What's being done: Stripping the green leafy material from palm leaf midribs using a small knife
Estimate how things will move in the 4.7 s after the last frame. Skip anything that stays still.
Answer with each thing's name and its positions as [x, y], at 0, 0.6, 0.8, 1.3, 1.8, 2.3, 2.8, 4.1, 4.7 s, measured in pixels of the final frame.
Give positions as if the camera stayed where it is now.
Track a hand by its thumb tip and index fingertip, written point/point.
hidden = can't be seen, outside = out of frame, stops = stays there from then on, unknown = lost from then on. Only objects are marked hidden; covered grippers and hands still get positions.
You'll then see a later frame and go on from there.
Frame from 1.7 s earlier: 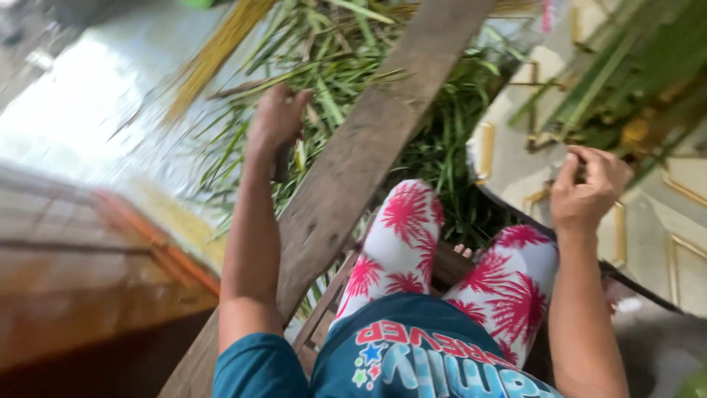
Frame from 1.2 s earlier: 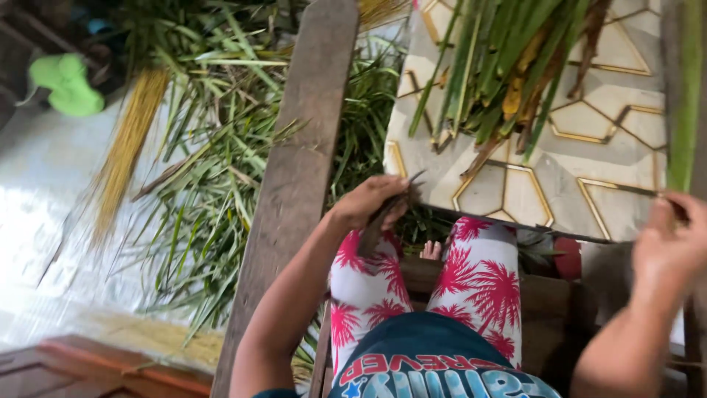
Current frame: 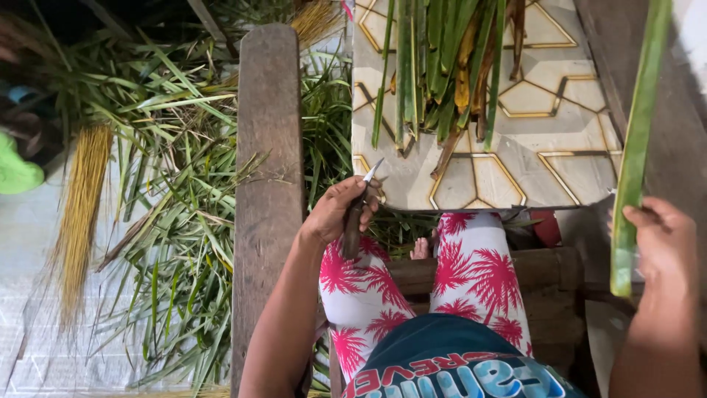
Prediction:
small wooden-handled knife: [358, 206] [346, 211] [340, 201] [331, 190] [345, 188] [348, 185] [348, 181] [325, 198] [274, 190]
long green palm leaf with midrib: [641, 133] [441, 112] [318, 125] [274, 119] [310, 92] [318, 97] [313, 98] [230, 132] [241, 156]
left hand: [363, 181]/[377, 187] [355, 183]/[368, 179] [355, 177]/[358, 167] [331, 164]/[338, 166] [347, 173]/[356, 162] [351, 176]/[360, 164] [351, 175]/[358, 163] [323, 166]/[327, 167] [270, 165]/[275, 163]
right hand: [625, 206]/[629, 197] [469, 167]/[460, 156] [404, 200]/[401, 181] [394, 200]/[391, 196] [370, 152]/[377, 163] [371, 150]/[377, 167] [372, 151]/[382, 160] [368, 190]/[372, 185] [404, 205]/[409, 202]

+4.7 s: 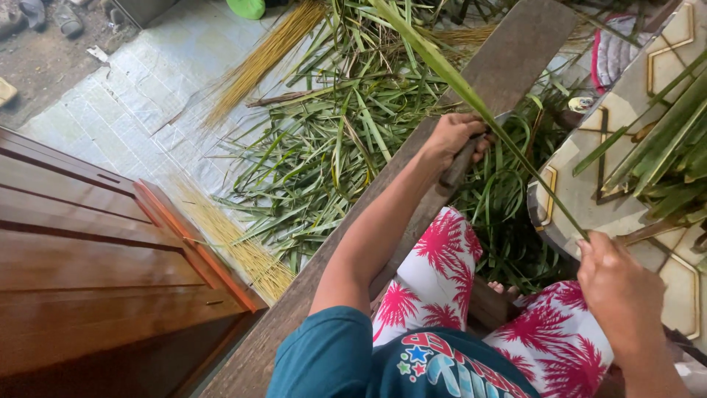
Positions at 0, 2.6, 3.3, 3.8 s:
small wooden-handled knife: [470, 149] [382, 111] [471, 139] [485, 147]
long green palm leaf with midrib: [475, 102] [639, 124] [501, 72] [520, 80]
left hand: [487, 127]/[493, 128] [378, 97]/[381, 95] [485, 91]/[484, 116] [505, 121]/[493, 132]
right hand: [586, 248]/[591, 250] [681, 263]/[695, 255] [498, 139]/[507, 127] [515, 127]/[515, 137]

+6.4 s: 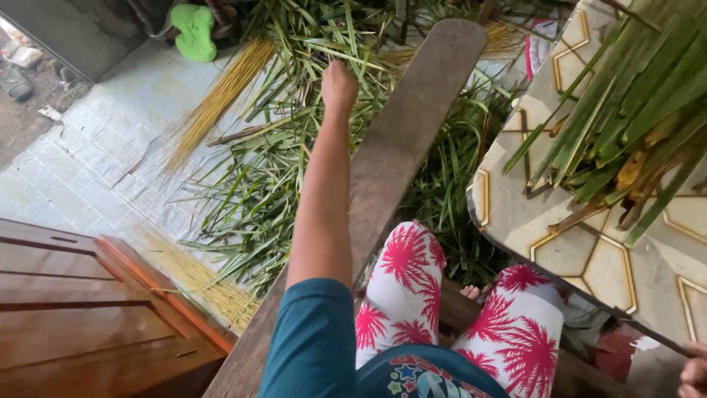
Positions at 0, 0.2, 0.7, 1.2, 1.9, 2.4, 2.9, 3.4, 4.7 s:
small wooden-handled knife: [341, 91] [359, 104] [410, 123] [418, 144] [426, 151] [426, 137] [421, 150] [416, 156] [426, 168]
long green palm leaf with midrib: [552, 216] [548, 216] [532, 218] [532, 242] [474, 237] [467, 219] [494, 227] [492, 223] [498, 219]
left hand: [344, 81]/[347, 75] [360, 86]/[355, 84] [406, 70]/[423, 91] [417, 109]/[423, 119] [444, 121]/[443, 126] [439, 110]/[439, 119] [424, 118]/[435, 119] [430, 126]/[432, 122] [448, 149]/[454, 142]
right hand: [681, 374]/[674, 334] [657, 338]/[635, 337] [645, 370]/[643, 364] outside/[622, 393] [499, 200]/[502, 178] [443, 154]/[446, 147] [457, 137]/[456, 138] [463, 135]/[460, 138] [462, 147]/[456, 151]

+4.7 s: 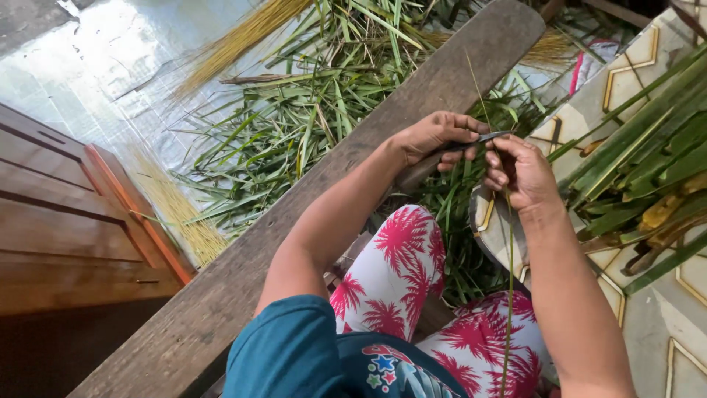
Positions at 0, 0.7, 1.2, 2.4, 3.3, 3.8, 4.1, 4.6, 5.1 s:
small wooden-handled knife: [447, 153] [422, 122] [408, 116] [423, 125] [453, 147] [442, 140] [426, 128] [392, 100] [453, 149]
left hand: [477, 136]/[486, 131] [447, 96]/[451, 90] [435, 80]/[431, 81] [447, 97]/[447, 94] [485, 131]/[492, 124] [473, 118]/[478, 113] [455, 102]/[460, 97] [402, 63]/[409, 56] [485, 133]/[494, 126]
right hand: [494, 139]/[485, 141] [486, 143]/[477, 149] [492, 140]/[490, 142] [487, 142]/[481, 148] [498, 135]/[501, 134] [490, 139]/[491, 139] [486, 142]/[487, 142] [484, 141]/[480, 148] [500, 132]/[497, 138]

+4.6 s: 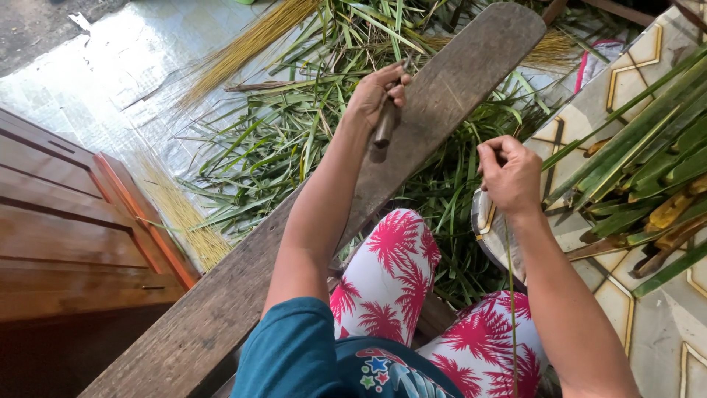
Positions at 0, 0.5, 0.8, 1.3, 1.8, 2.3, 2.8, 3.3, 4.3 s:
small wooden-handled knife: [390, 106] [451, 153] [443, 149] [407, 117] [420, 142] [445, 153] [414, 125] [381, 112] [441, 146]
long green palm leaf with midrib: [509, 238] [508, 227] [508, 228] [503, 235] [504, 227] [505, 223] [505, 230] [500, 230] [494, 215]
left hand: [399, 70]/[406, 63] [483, 137]/[492, 130] [476, 129]/[484, 123] [432, 89]/[442, 85] [454, 108]/[462, 104] [477, 133]/[487, 127] [444, 97]/[452, 93] [401, 74]/[410, 57] [471, 125]/[480, 118]
right hand: [481, 145]/[478, 152] [498, 136]/[495, 142] [494, 137]/[491, 142] [475, 150]/[473, 156] [496, 138]/[488, 142] [496, 136]/[487, 142] [485, 150]/[480, 153] [482, 154]/[477, 157] [490, 145]/[484, 146]

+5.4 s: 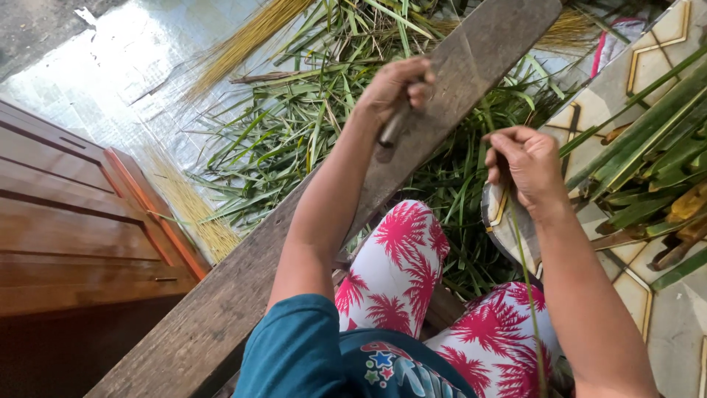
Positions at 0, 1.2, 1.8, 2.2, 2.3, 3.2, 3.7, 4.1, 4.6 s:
small wooden-handled knife: [404, 105] [406, 104] [448, 129] [425, 114] [418, 110] [447, 130] [421, 110] [410, 105] [423, 108]
left hand: [430, 65]/[437, 54] [437, 71]/[433, 76] [478, 105]/[486, 99] [452, 85]/[457, 78] [444, 78]/[448, 70] [479, 107]/[490, 99] [447, 77]/[455, 65] [438, 69]/[435, 72] [445, 73]/[452, 63]
right hand: [491, 139]/[486, 140] [485, 138]/[478, 144] [503, 129]/[497, 128] [491, 134]/[484, 134] [489, 136]/[482, 135] [505, 131]/[491, 130] [497, 138]/[483, 140] [498, 140]/[488, 137] [489, 136]/[482, 135]

